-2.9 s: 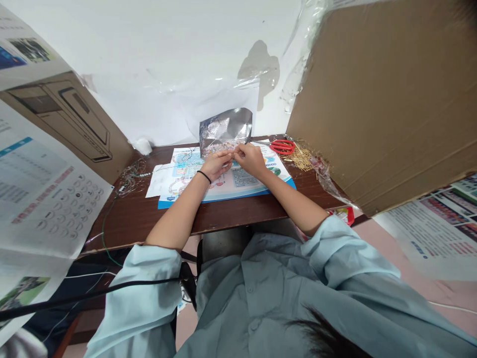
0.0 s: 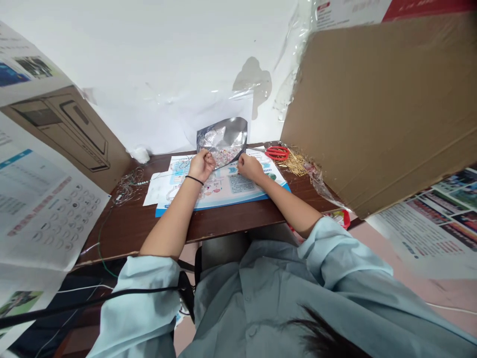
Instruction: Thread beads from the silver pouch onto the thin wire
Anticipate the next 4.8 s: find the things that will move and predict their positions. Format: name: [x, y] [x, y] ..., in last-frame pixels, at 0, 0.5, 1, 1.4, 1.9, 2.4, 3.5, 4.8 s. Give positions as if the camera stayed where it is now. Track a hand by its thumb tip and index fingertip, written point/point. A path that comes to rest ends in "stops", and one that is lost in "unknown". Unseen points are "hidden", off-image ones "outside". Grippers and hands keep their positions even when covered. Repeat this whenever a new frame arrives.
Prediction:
left hand: [209, 150]/[207, 152] [228, 160]/[227, 166] [215, 165]/[219, 168] [213, 166]/[217, 169] [212, 166]/[217, 165] [218, 164]/[220, 168] [222, 156]/[221, 156] [231, 158]/[228, 159]
right hand: [242, 163]/[239, 164] [228, 163]/[225, 161] [231, 162]/[230, 167] [231, 163]/[229, 168] [230, 165]/[228, 168] [230, 166]/[228, 170] [230, 166]/[227, 169] [233, 154]/[231, 159]

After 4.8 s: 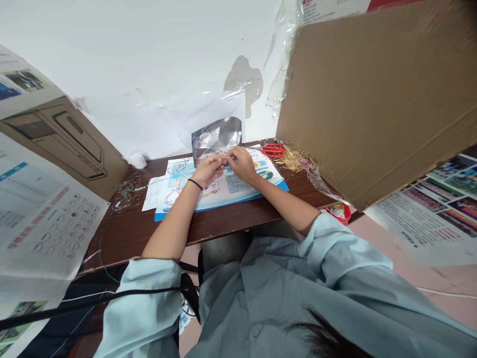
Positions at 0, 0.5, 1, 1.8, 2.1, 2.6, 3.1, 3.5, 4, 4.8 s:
left hand: [227, 159]/[223, 160] [227, 160]/[223, 161] [226, 160]/[223, 160] [227, 160]/[223, 162] [227, 159]/[223, 163] [224, 158]/[223, 166] [196, 147]/[199, 151] [213, 148]/[212, 154] [221, 161]/[221, 167] [217, 168]/[214, 170]

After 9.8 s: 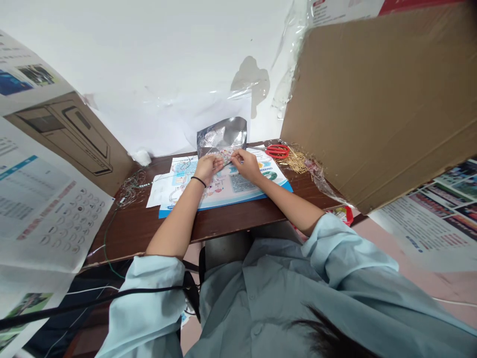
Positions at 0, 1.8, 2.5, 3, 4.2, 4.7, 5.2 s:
thin beading wire: [227, 158] [231, 155] [230, 147] [225, 141] [237, 147] [231, 152] [230, 149]
left hand: [219, 156]/[216, 157] [223, 155]/[222, 157] [218, 142]/[216, 149] [189, 131]/[197, 134] [221, 157]/[227, 147] [226, 155]/[218, 136] [217, 151]/[207, 133]
right hand: [232, 157]/[231, 159] [236, 157]/[237, 157] [245, 151]/[244, 151] [257, 144]/[257, 145] [250, 154]/[247, 155] [229, 153]/[235, 160] [241, 144]/[242, 148]

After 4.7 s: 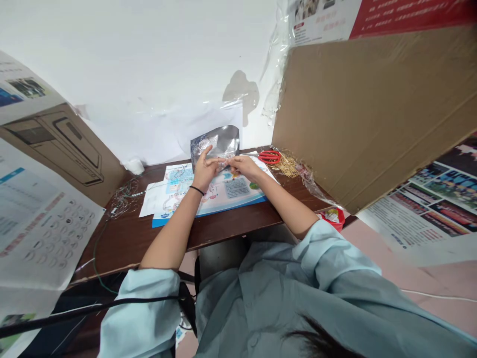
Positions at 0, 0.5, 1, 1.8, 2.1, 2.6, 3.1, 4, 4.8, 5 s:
left hand: [220, 164]/[212, 147] [210, 161]/[201, 144] [222, 164]/[196, 143] [208, 172]/[212, 175] [208, 174]/[211, 178] [206, 169]/[208, 172] [203, 175]/[205, 175] [206, 160]/[209, 162] [208, 178]/[209, 181] [207, 180]/[208, 182]
right hand: [223, 162]/[229, 169] [234, 154]/[235, 158] [229, 158]/[228, 171] [234, 161]/[237, 162] [232, 166]/[234, 166] [230, 168]/[233, 168] stops

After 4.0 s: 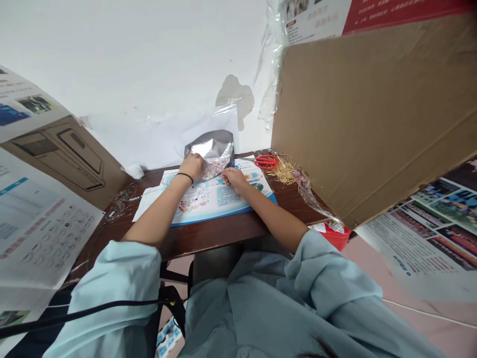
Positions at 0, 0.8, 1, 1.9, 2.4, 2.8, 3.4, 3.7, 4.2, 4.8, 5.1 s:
left hand: [201, 164]/[204, 166] [202, 183]/[204, 186] [201, 184]/[203, 186] [204, 166]/[206, 167] [212, 174]/[210, 174] [210, 179]/[208, 177] stops
right hand: [221, 172]/[223, 174] [221, 173]/[222, 174] [221, 173]/[222, 175] [220, 173]/[221, 176] [218, 175]/[218, 179] [215, 175]/[211, 177] stops

